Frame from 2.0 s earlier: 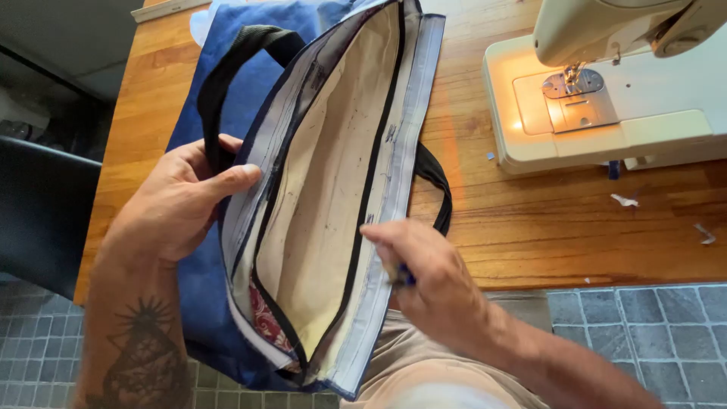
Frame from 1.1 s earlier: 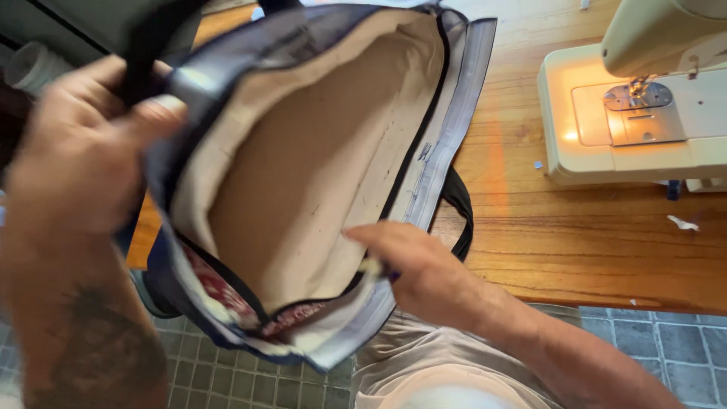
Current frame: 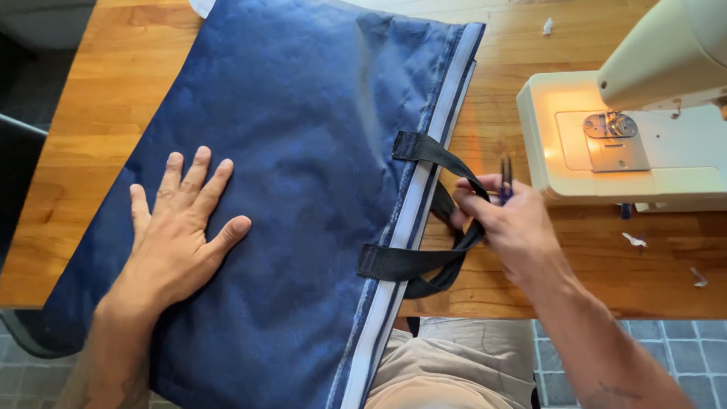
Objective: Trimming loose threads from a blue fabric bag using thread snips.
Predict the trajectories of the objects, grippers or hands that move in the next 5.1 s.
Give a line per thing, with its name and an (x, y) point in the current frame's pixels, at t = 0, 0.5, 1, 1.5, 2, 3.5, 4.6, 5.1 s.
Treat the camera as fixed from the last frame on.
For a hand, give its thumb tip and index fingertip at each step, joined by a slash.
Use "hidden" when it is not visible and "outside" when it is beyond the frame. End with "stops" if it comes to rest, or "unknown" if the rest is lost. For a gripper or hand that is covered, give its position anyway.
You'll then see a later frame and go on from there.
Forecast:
blue fabric bag with black handles: (273, 199) (266, 219) (265, 222) (266, 205) (267, 196) (211, 228) (229, 216) (232, 226)
blue-handled thread snips: (505, 187) (397, 335) (371, 404) (375, 349) (449, 263) (476, 237) (502, 227) (453, 236)
left hand: (249, 220)/(230, 162) (254, 220)/(229, 160) (254, 222)/(228, 160) (252, 221)/(229, 161) (250, 222)/(227, 163) outside/(242, 357) (438, 199)/(439, 190) (421, 239)/(422, 226)
right hand: (453, 193)/(457, 186) (391, 316)/(368, 273) (365, 384)/(335, 345) (396, 338)/(358, 286) (428, 249)/(450, 201) (429, 240)/(432, 247) (466, 214)/(465, 208) (449, 251)/(447, 229)

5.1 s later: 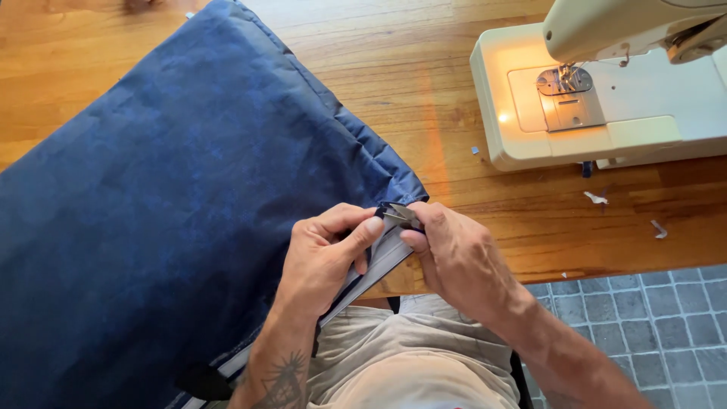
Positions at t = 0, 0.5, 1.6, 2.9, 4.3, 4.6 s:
blue-handled thread snips: (409, 218) (395, 214) (393, 211) (422, 216) (422, 220) (439, 219)
left hand: (380, 223)/(380, 210) (381, 227)/(379, 206) (364, 211)/(378, 207) (368, 215)/(379, 212) (370, 219)/(379, 216) (372, 221)/(381, 216)
right hand: (404, 234)/(404, 210) (393, 226)/(397, 213) (388, 226)/(399, 216) (414, 230)/(424, 208) (388, 210)/(385, 194) (405, 199)/(404, 200)

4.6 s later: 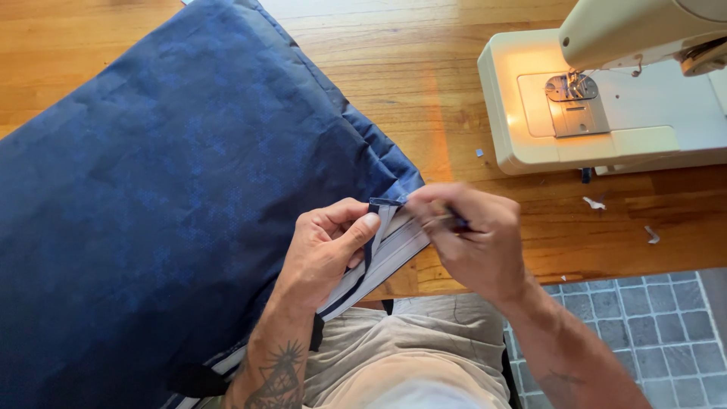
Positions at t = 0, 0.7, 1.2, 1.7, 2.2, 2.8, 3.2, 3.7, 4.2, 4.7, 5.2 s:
blue fabric bag with black handles: (170, 222) (175, 217) (181, 212) (185, 216) (194, 209) (167, 221) (167, 226) (174, 225) (201, 216) (193, 203) (191, 193)
blue-handled thread snips: (450, 219) (456, 208) (454, 227) (435, 250) (470, 243) (441, 180) (442, 179) (474, 200) (454, 272) (492, 260) (451, 264)
left hand: (376, 220)/(385, 215) (381, 220)/(388, 216) (408, 256)/(421, 234) (420, 275)/(426, 269) (426, 252)/(420, 231) (383, 198)/(390, 181) (385, 201)/(389, 184) (396, 205)/(402, 187) (436, 263)/(437, 240) (402, 231)/(399, 227) (431, 220)/(440, 247)
right hand: (415, 199)/(415, 200) (426, 201)/(430, 182) (426, 215)/(431, 192) (434, 202)/(450, 223) (443, 214)/(457, 209) (410, 188)/(412, 206) (407, 208)/(410, 203) (427, 220)/(426, 195) (438, 220)/(445, 229) (458, 245)/(444, 252) (410, 250)/(431, 276)

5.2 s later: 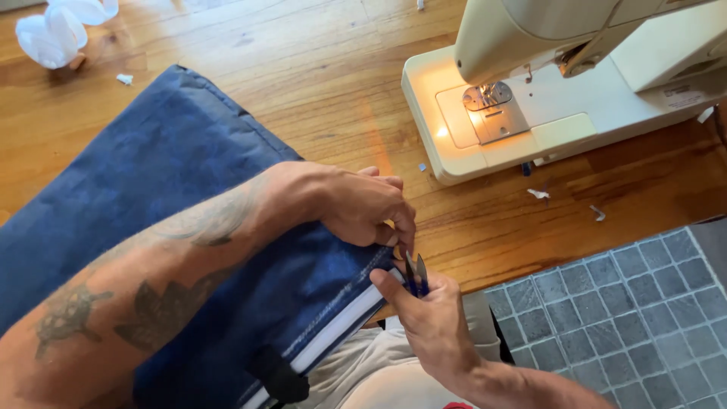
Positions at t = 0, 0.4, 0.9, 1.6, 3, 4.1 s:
blue fabric bag with black handles: (153, 267) (173, 252) (168, 246) (169, 267) (133, 270) (120, 266)
blue-handled thread snips: (417, 279) (422, 255) (425, 221) (447, 203) (403, 225) (403, 235)
left hand: (392, 240)/(407, 263) (373, 216)/(367, 222) (382, 188)/(375, 193) (326, 264)/(322, 216) (27, 386)/outside (285, 279)/(285, 204)
right hand: (376, 274)/(400, 295) (377, 253)/(377, 259) (386, 225)/(413, 244) (409, 203)/(412, 176) (407, 231)/(404, 187) (300, 231)/(305, 234)

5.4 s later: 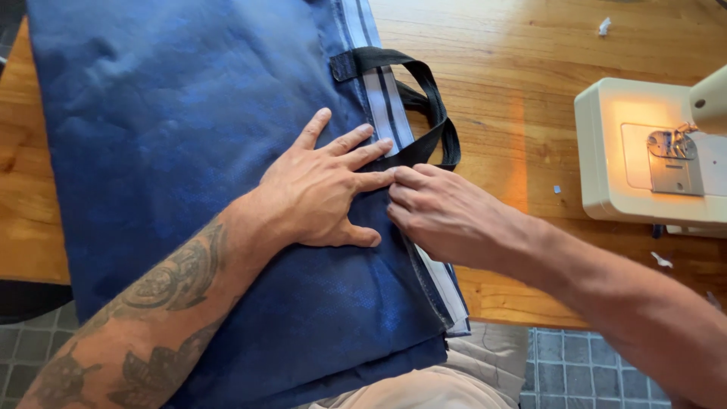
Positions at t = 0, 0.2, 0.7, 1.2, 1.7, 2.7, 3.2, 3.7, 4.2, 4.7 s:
blue fabric bag with black handles: (233, 165) (232, 158) (235, 156) (231, 155) (231, 163) (239, 161) (238, 160) (247, 168) (273, 193) (306, 218)
blue-handled thread snips: (557, 249) (557, 249) (557, 249) (534, 249) (493, 203) (425, 210) (464, 161) (517, 154) (557, 179) (557, 179)
left hand: (380, 247)/(402, 170) (383, 245)/(402, 170) (383, 243)/(403, 171) (382, 244)/(404, 172) (383, 247)/(379, 122) (348, 149)/(337, 96) (350, 154)/(343, 103) (355, 179)/(355, 140) (394, 189)/(389, 163) (327, 187)/(326, 156)
right hand: (400, 220)/(405, 221) (405, 220)/(424, 227) (405, 217)/(406, 221) (555, 263)/(550, 243) (486, 208)/(484, 196) (431, 221)/(412, 204) (461, 173)/(466, 147) (503, 157)/(498, 156) (433, 167)/(457, 147) (468, 141)/(457, 124)

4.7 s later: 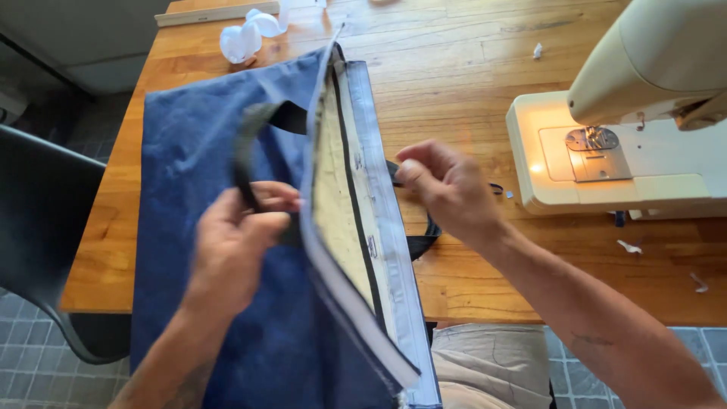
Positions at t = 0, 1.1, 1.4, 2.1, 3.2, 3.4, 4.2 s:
left hand: (284, 215)/(286, 194) (337, 123)/(342, 101) (333, 101)/(338, 79) (344, 232)/(352, 191) outside (409, 379)/(414, 385) (460, 397)/(448, 401)
right hand: (401, 167)/(391, 156) (358, 188)/(360, 178) (361, 191)/(364, 182) (354, 182)/(355, 177) (369, 185)/(362, 180) (370, 184)/(361, 178) (370, 188)/(368, 182)

